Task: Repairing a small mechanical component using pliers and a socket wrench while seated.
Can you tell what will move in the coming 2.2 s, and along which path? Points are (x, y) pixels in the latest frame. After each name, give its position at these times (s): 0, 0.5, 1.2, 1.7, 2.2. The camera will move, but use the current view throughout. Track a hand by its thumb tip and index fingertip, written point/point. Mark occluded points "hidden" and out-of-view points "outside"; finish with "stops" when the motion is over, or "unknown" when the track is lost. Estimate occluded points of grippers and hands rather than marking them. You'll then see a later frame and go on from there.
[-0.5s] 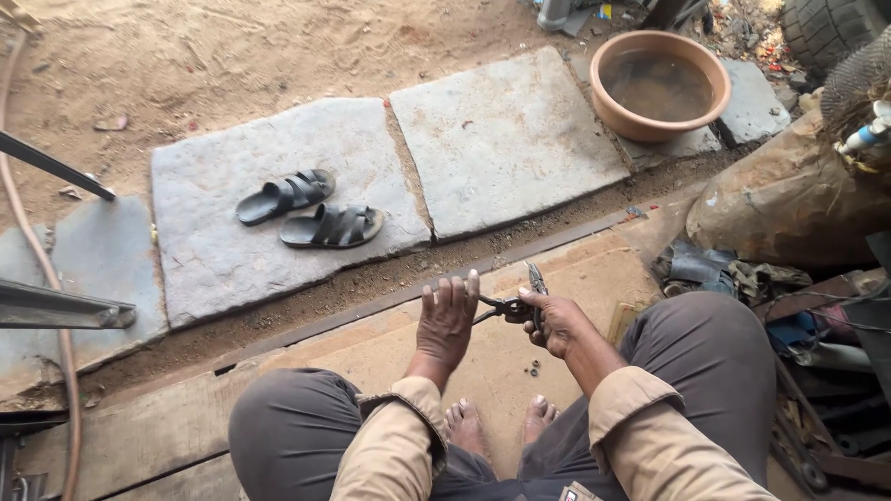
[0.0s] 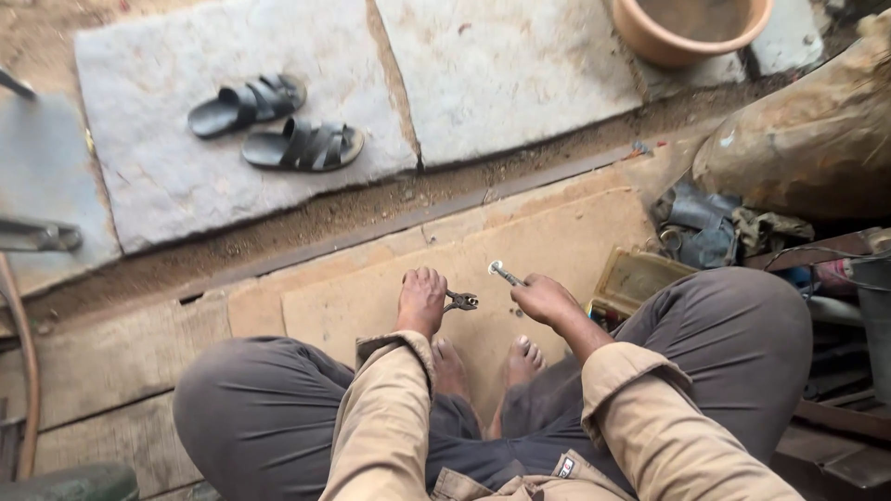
dark metal pliers: (459, 301) (467, 313) (471, 328) (475, 329) (480, 332)
silver metal wrench: (508, 277) (502, 314) (503, 327) stops
left hand: (433, 301)/(436, 287) (441, 308)/(445, 292) (439, 317)/(443, 310) (450, 321)/(452, 307) (454, 323)/(455, 314)
right hand: (519, 295)/(524, 295) (511, 323)/(520, 320) (513, 337)/(523, 334) (514, 341)/(524, 337) (524, 334)/(528, 331)

